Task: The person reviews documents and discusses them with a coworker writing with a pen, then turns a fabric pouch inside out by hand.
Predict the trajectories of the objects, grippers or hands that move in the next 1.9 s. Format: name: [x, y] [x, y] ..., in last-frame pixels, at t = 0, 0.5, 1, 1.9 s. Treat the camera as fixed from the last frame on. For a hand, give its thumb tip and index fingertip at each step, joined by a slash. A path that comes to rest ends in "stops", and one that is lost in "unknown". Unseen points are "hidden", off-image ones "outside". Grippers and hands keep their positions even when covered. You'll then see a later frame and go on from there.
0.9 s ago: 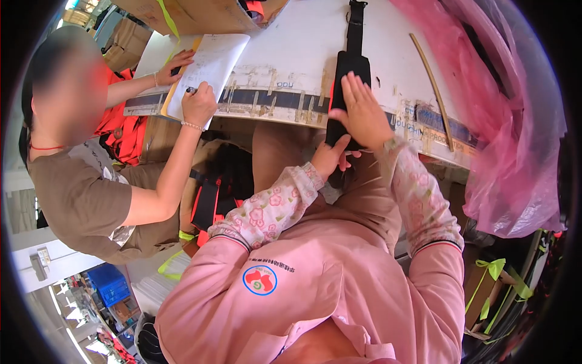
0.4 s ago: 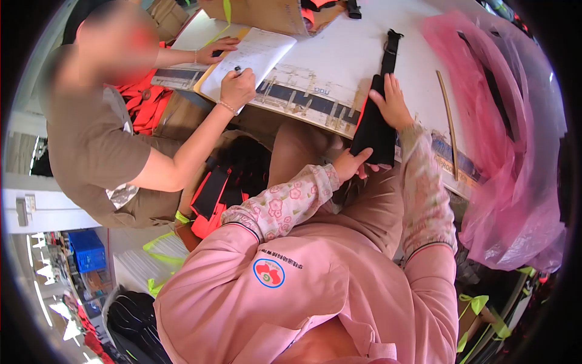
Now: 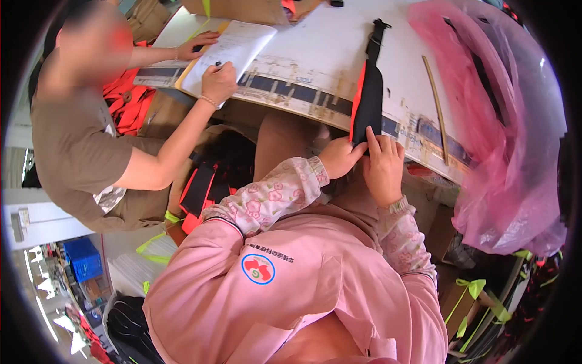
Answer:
orange and black fabric pouch with strap: [367, 105] [374, 135] [372, 140] [358, 135]
left hand: [368, 148]/[365, 147] [351, 96]/[371, 102] [368, 110]/[375, 108] [357, 103]/[361, 100]
right hand: [368, 154]/[368, 129] [388, 180]/[390, 169] [371, 186]/[368, 177] [449, 151]/[450, 143]

